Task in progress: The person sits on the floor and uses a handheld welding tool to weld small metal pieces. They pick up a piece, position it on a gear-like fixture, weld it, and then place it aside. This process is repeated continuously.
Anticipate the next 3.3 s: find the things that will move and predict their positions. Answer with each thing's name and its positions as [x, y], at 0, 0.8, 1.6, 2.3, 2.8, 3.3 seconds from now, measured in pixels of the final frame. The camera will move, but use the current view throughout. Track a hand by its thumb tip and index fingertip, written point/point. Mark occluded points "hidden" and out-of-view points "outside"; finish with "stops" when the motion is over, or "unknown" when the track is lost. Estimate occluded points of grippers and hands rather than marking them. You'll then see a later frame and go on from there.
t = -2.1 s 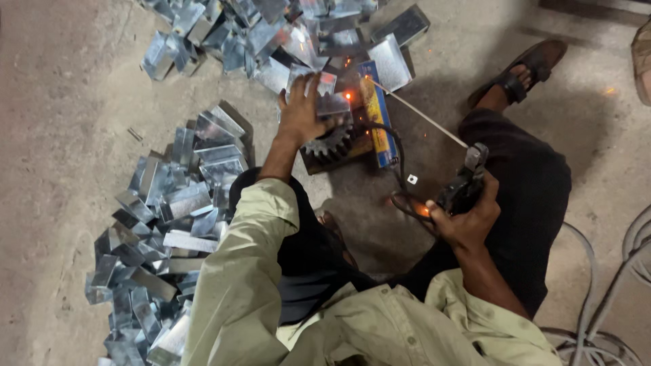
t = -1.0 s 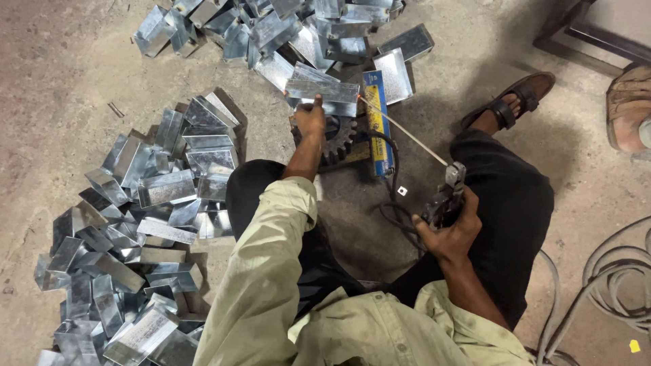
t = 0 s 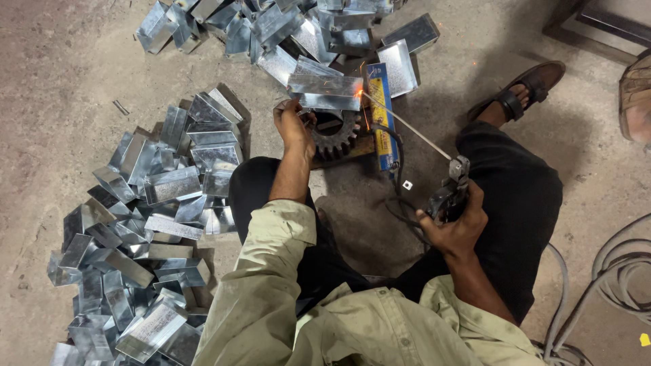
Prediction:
welding electrode holder with rod: [451, 192] [454, 192] [459, 190] [454, 192] [475, 195] [463, 185]
folded sheet metal box: [325, 91] [324, 91] [326, 91] [327, 93] [322, 93] [301, 91]
left hand: [296, 99]/[291, 104] [297, 102]/[293, 102] [297, 102]/[292, 104] [300, 102]/[296, 103] [298, 104]/[296, 108] [299, 86]/[296, 84]
right hand: [420, 207]/[459, 179] [421, 211]/[461, 179] [425, 207]/[465, 180] [424, 209]/[461, 181] [435, 207]/[486, 182] [424, 202]/[470, 180]

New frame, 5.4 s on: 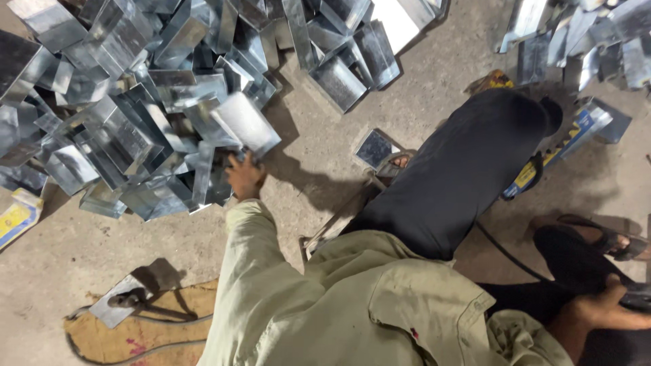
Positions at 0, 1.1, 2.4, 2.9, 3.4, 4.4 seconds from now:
welding electrode holder with rod: hidden [432, 169] [390, 144] [434, 148] [436, 154] [449, 173]
folded sheet metal box: hidden hidden [238, 139] [297, 113] stops
folded sheet metal box: hidden [282, 143] [310, 152] stops
left hand: [258, 166]/[249, 148] [308, 151]/[309, 121] [268, 169]/[266, 158] [224, 91]/[197, 61] [179, 107]/[159, 76] [262, 100]/[251, 88]

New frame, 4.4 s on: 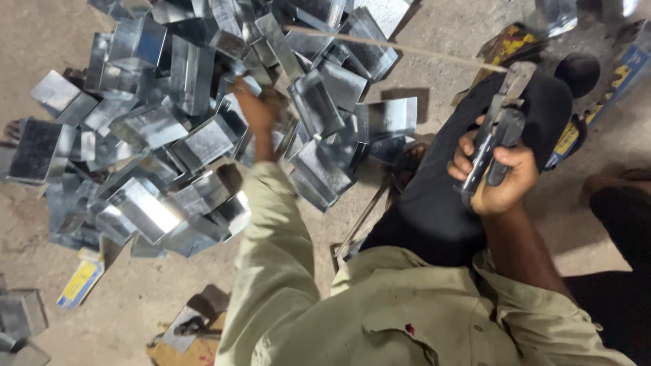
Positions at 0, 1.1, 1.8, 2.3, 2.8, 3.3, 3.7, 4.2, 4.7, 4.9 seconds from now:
welding electrode holder with rod: [497, 137] outside outside outside outside outside outside outside outside outside
folded sheet metal box: hidden [590, 95] outside outside outside outside outside outside stops
left hand: [267, 90]/[253, 79] [549, 128]/[561, 71] outside outside outside outside outside outside outside outside
right hand: [505, 154]/[479, 122] outside outside outside outside outside outside outside outside outside

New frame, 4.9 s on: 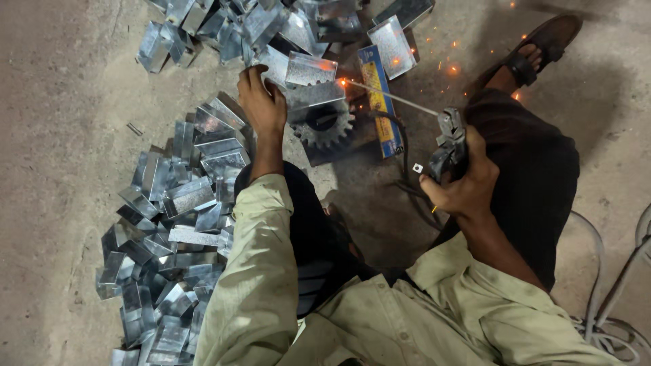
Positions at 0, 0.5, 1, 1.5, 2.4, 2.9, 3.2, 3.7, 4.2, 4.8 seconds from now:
welding electrode holder with rod: [449, 146] [446, 148] [467, 143] [461, 144] [442, 151] [448, 144] [444, 151] [438, 147] [442, 148] [467, 135]
folded sheet metal box: [312, 100] [310, 100] [310, 105] [299, 87] [309, 90] stops
left hand: [269, 83]/[264, 68] [265, 80]/[260, 66] [283, 85]/[271, 68] [310, 109]/[290, 99] [304, 89]/[302, 97] [263, 95]/[260, 102] [261, 99]/[258, 110] [263, 99]/[262, 109] [267, 95]/[265, 106] [280, 97]/[281, 101]
right hand: [425, 170]/[460, 125] [420, 174]/[454, 130] [434, 166]/[483, 124] [430, 166]/[476, 123] [422, 171]/[450, 129] [422, 166]/[453, 123] [420, 173]/[455, 130] [419, 170]/[451, 124] [419, 173]/[450, 130] [432, 160]/[475, 117]

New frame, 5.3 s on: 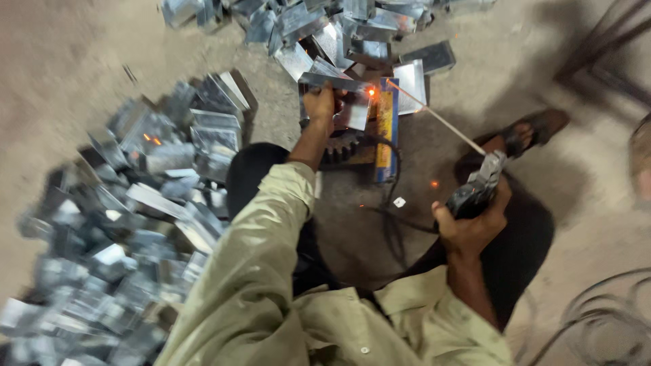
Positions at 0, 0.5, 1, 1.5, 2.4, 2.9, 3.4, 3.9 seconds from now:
welding electrode holder with rod: [478, 189] [471, 186] [457, 183] [452, 182] [452, 185] [452, 192] [457, 182] [465, 185]
folded sheet metal box: [336, 99] [342, 107] [339, 100] [374, 93] [385, 98] stops
left hand: [332, 82]/[337, 89] [336, 124]/[341, 117] [333, 102]/[340, 93] [327, 91]/[341, 80] [310, 98]/[321, 92] [307, 101]/[321, 96] [317, 92]/[328, 86] [308, 94]/[298, 72]
right hand: [441, 202]/[492, 176] [436, 199]/[490, 171] [428, 197]/[477, 166] [426, 196]/[470, 167] [426, 196]/[469, 170] [428, 200]/[476, 173] [429, 195]/[471, 169] [433, 198]/[474, 177]

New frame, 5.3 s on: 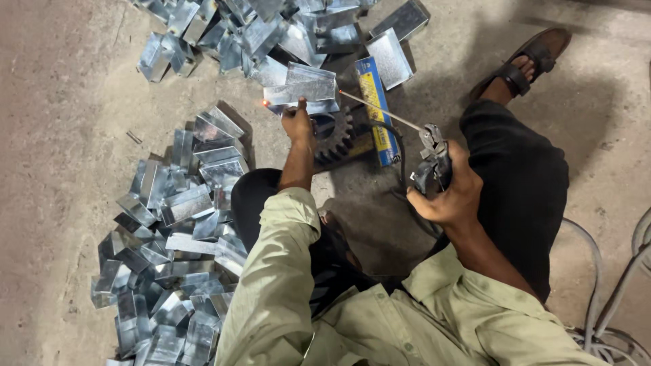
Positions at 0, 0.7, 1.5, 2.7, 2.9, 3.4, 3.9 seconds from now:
welding electrode holder with rod: [431, 164] [430, 162] [433, 158] [437, 152] [453, 152] [460, 155] [463, 153]
left hand: [300, 96]/[300, 106] [275, 87]/[278, 105] [257, 87]/[261, 103] [265, 80]/[268, 95] [265, 86]/[270, 102] [292, 93]/[289, 95] [206, 76]/[186, 58]
right hand: [411, 184]/[441, 143] [411, 183]/[440, 141] [414, 179]/[444, 138] [416, 179]/[447, 135] [422, 177]/[456, 142] [434, 178]/[475, 136] [433, 180]/[474, 142]

